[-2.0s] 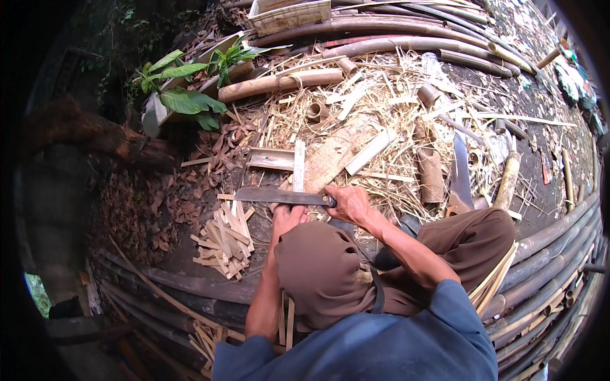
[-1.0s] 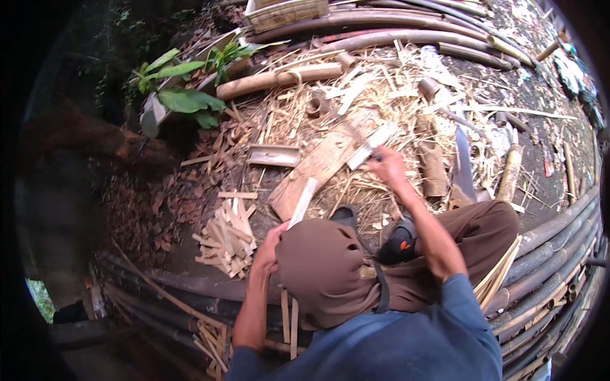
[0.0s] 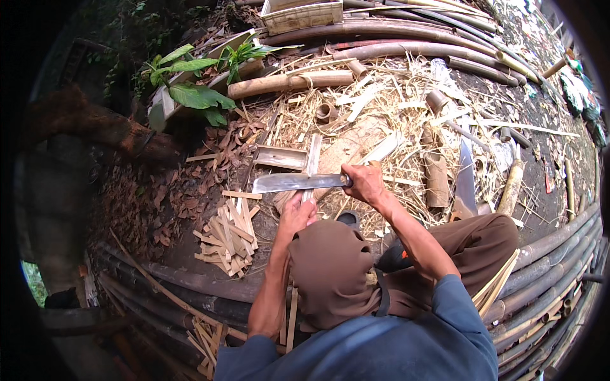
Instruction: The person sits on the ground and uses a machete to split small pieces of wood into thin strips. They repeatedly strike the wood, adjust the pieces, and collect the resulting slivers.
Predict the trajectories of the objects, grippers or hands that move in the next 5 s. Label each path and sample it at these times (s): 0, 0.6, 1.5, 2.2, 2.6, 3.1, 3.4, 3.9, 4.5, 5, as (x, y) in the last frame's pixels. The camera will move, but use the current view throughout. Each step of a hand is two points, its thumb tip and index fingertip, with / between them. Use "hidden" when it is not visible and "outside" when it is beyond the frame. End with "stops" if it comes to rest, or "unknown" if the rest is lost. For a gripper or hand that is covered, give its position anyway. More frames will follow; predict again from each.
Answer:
machete: (301, 181) (406, 149) (371, 134) (360, 146) (346, 152) (346, 153) (344, 150) (338, 139) (326, 157) (346, 198)
flat bamboo strip: (312, 167) (293, 200) (305, 170) (332, 158) (345, 164) (346, 165) (345, 165) (345, 163) (334, 173) (327, 179)
left hand: (314, 202)/(316, 202) (298, 226)/(302, 211) (302, 161)/(303, 158) (321, 153)/(336, 160) (335, 159)/(350, 163) (339, 158)/(349, 162) (339, 159)/(348, 162) (346, 162)/(345, 159) (319, 168)/(326, 178) (308, 175)/(312, 184)
right hand: (345, 180)/(347, 175) (393, 168)/(398, 163) (350, 147)/(353, 144) (364, 177)/(367, 154) (358, 166)/(354, 183) (358, 166)/(354, 183) (353, 171)/(349, 165) (350, 170)/(348, 155) (342, 185)/(344, 181) (352, 211)/(353, 220)

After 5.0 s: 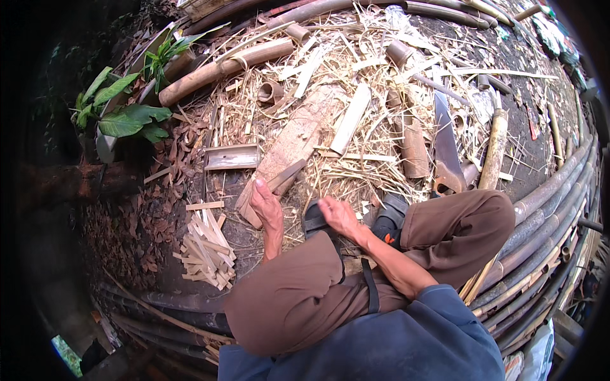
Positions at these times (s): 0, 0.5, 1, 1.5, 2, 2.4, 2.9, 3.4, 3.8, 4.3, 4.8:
machete: (313, 187) (318, 147) (307, 144) (307, 148) (307, 146) (299, 145) (283, 139) (287, 130) (278, 134) (292, 124) (305, 139)
flat bamboo strip: (283, 177) (283, 157) (302, 157) (308, 158) (308, 157) (305, 158) (298, 156) (290, 153) (290, 146) (299, 141) (305, 137)
left hand: (260, 180)/(268, 186) (288, 149)/(286, 147) (314, 157)/(307, 158) (315, 163)/(314, 149) (313, 160)/(315, 147) (315, 158)/(309, 149) (307, 159)/(300, 150) (302, 188)/(277, 170) (293, 157)/(272, 138) (305, 135)/(295, 120) (319, 126)/(314, 124)
right hand: (322, 201)/(326, 208) (334, 185)/(333, 165) (324, 165)/(314, 173) (324, 165)/(324, 183) (324, 165)/(320, 181) (319, 171)/(312, 157) (307, 172)/(300, 155) (310, 168)/(307, 148) (299, 168)/(307, 143) (317, 161)/(321, 155) (325, 166)/(328, 158)

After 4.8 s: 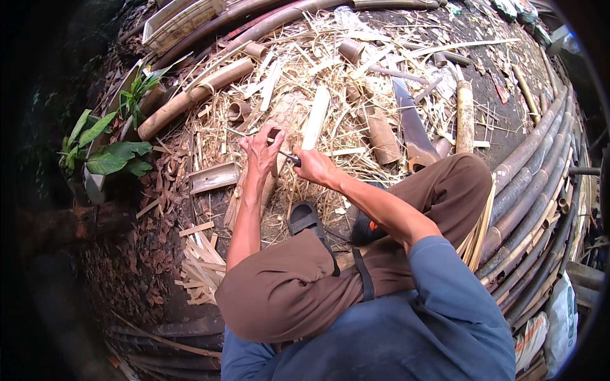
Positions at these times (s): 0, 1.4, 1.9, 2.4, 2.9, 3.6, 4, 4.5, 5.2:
machete: (274, 148) (279, 172) (300, 180) (288, 198) (292, 194) (302, 171) (297, 172) (310, 175) (303, 184)
flat bamboo strip: (273, 145) (264, 158) (240, 173) (253, 178) (253, 178) (219, 195) (195, 255) stops
flat bamboo strip: hidden hidden (233, 164) (233, 164) (233, 164) (233, 164) (233, 164) (241, 163) (242, 174)
left hand: (284, 132)/(279, 132) (254, 137)/(255, 138) (218, 171)/(226, 173) (233, 186)/(243, 189) (233, 184)/(245, 187) (222, 203)/(215, 195) (226, 257)/(215, 256) (257, 156)/(233, 155) (228, 171)/(234, 169)
right hand: (297, 169)/(300, 161) (302, 184)/(304, 173) (322, 208)/(318, 190) (291, 205)/(299, 205) (299, 205)/(308, 206) (320, 187)/(326, 192) (318, 191)/(325, 198) (331, 196)/(339, 203) (319, 203)/(328, 209)

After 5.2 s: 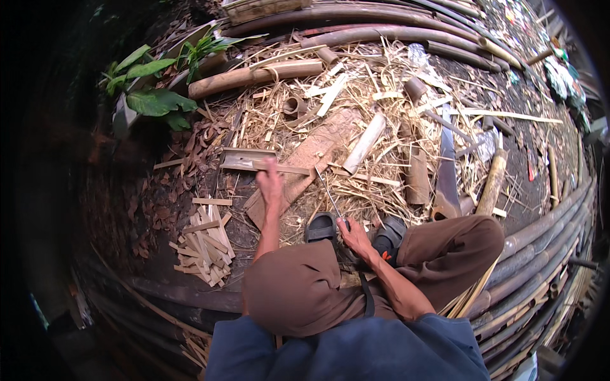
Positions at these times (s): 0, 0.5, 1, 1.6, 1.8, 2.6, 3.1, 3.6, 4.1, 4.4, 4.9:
machete: (331, 197) (317, 189) (321, 186) (317, 158) (314, 159) (318, 162) (314, 156) (308, 149) (307, 144) (299, 147) (299, 129)
flat bamboo strip: (283, 169) (289, 179) (286, 167) (308, 171) (308, 171) (312, 171) (311, 171) (311, 170) (309, 166) (306, 169) (303, 151)
left hand: (268, 161)/(272, 161) (269, 180)/(275, 184) (274, 161)/(263, 152) (322, 173)/(315, 171) (322, 175)/(318, 169) (324, 176)/(319, 168) (324, 174)/(319, 165) (322, 173)/(320, 163) (317, 173)/(314, 164) (319, 182)/(308, 161) (300, 207)/(293, 195)
right hand: (340, 220)/(345, 228) (325, 210)/(329, 217) (331, 211)/(337, 218) (331, 178)/(321, 186) (330, 179)/(320, 190) (331, 180)/(322, 193) (329, 180)/(320, 174) (326, 181)/(321, 169) (323, 182)/(320, 165) (316, 183)/(313, 167) (322, 169)/(326, 152)

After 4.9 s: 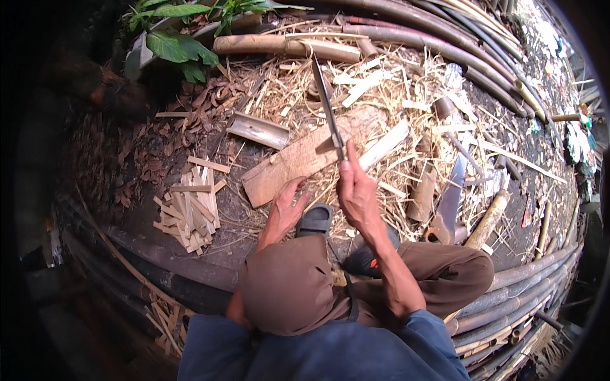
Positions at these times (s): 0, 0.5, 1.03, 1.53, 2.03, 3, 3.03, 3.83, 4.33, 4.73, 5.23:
machete: (330, 116) (335, 144) (311, 134) (318, 163) (317, 166) (334, 192) (333, 194) (308, 196) (330, 204) (313, 188) (323, 188)
flat bamboo strip: (335, 142) (337, 155) (327, 145) (334, 157) (340, 151) (295, 146) (294, 146) (281, 150) (287, 148) (298, 162) (301, 166)
left hand: (306, 196)/(302, 181) (308, 203)/(307, 193) (288, 217)/(286, 210) (304, 193)/(290, 171) (343, 120)/(359, 145) (267, 129)/(264, 119) (268, 130)/(264, 120) (264, 144)/(266, 138) (266, 141)/(269, 138) (283, 156)/(285, 169) (293, 161)/(295, 170)
right hand: (343, 165)/(350, 148) (334, 188)/(342, 179) (323, 189)/(330, 177) (325, 197)/(330, 188) (329, 196)/(334, 189) (336, 230)/(342, 223) (334, 232)/(340, 223) (324, 232)/(333, 228) (328, 222)/(335, 222) (318, 213)/(323, 216) (324, 213)/(329, 216)

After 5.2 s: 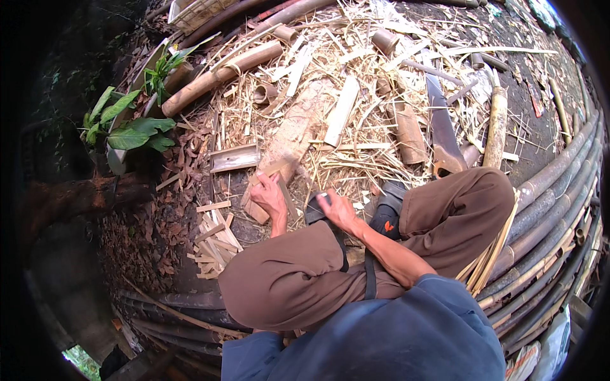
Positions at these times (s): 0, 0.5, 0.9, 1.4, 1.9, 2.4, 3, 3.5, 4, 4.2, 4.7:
machete: (307, 178) (312, 174) (309, 171) (311, 174) (310, 171) (313, 172) (288, 189) (298, 176) (282, 188) (300, 179) (307, 184)
flat bamboo strip: (274, 170) (274, 169) (263, 177) (289, 185) (279, 183) (269, 186) (267, 171) (279, 171) (277, 172) (272, 175) (270, 172)
left hand: (261, 171)/(273, 176) (263, 170)/(272, 175) (240, 175)/(253, 178) (280, 179)/(281, 170) (284, 189)/(289, 191) (258, 210)/(256, 203) (260, 185)/(253, 182) (254, 177)/(263, 178) (254, 177)/(263, 177) (260, 177)/(268, 178) (265, 174)/(273, 179)
right hand: (318, 199)/(326, 200) (325, 199)/(333, 198) (321, 185)/(330, 169) (312, 192)/(326, 204) (331, 191)/(336, 180) (339, 201)/(346, 188) (314, 209)/(322, 205) (313, 201)/(320, 203) (312, 203)/(321, 202) (319, 199)/(327, 199) (330, 201)/(338, 203)

